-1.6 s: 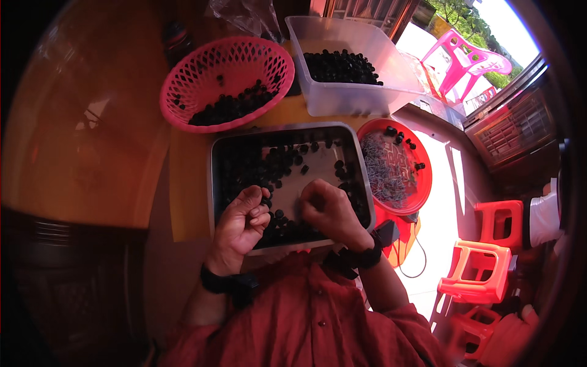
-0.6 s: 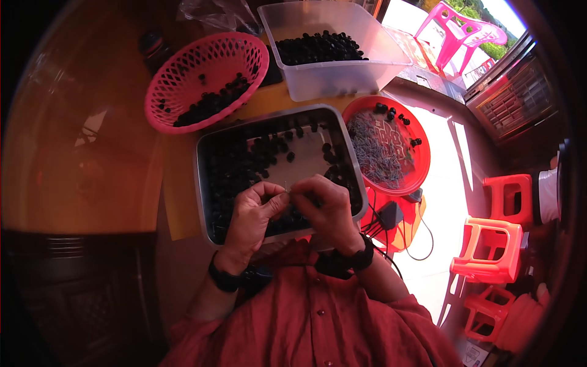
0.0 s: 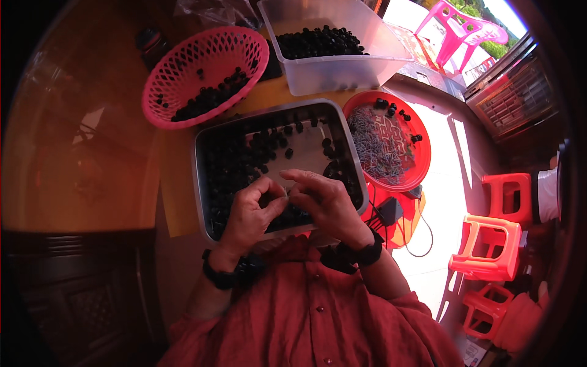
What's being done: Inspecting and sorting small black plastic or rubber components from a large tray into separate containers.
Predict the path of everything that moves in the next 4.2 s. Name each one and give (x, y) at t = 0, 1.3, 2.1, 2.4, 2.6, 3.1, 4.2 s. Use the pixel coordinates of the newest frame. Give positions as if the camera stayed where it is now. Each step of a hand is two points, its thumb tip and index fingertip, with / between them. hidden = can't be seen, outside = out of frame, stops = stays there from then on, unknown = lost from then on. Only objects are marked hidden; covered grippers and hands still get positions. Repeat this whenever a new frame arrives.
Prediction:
thin metal wire clip: (287, 193) (291, 192) (296, 186) (293, 192) (292, 204) (300, 188) hidden
left hand: (286, 199)/(283, 197) (288, 198)/(289, 203) (290, 193)/(292, 190) (289, 195)/(289, 193) (281, 194)/(282, 191) (281, 184)/(282, 183) (278, 190)/(286, 178)
right hand: (297, 195)/(294, 183) (303, 196)/(302, 194) (298, 197)/(297, 194) (296, 201)/(296, 198) (298, 204)/(295, 213) (302, 196)/(303, 192) (298, 193)/(296, 185)

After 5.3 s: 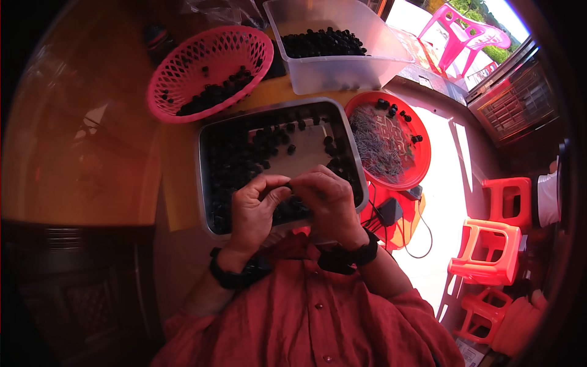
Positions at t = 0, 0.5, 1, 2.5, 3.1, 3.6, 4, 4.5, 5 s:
small black cylindrical component: (288, 185) (320, 179) (346, 157) (288, 179) (278, 183) stops
left hand: (288, 189)/(289, 181) (314, 179)/(318, 166) (277, 150)/(276, 136) (280, 187)/(286, 169) (267, 186)/(274, 172) (269, 190)/(274, 175) (272, 192)/(277, 177) stops
right hand: (302, 186)/(297, 177) (331, 173)/(325, 171) (360, 158)/(356, 154) (302, 183)/(298, 175) (290, 193)/(292, 182) stops

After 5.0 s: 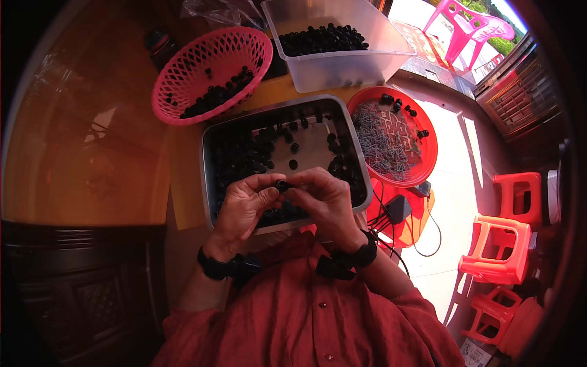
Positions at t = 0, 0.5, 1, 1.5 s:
left hand: (274, 189)/(281, 177) (280, 192)/(284, 178) (284, 192)/(288, 178) (289, 193)/(293, 178)
right hand: (291, 192)/(290, 182) (293, 195)/(290, 185) (297, 186)/(295, 185) (303, 183)/(304, 185)

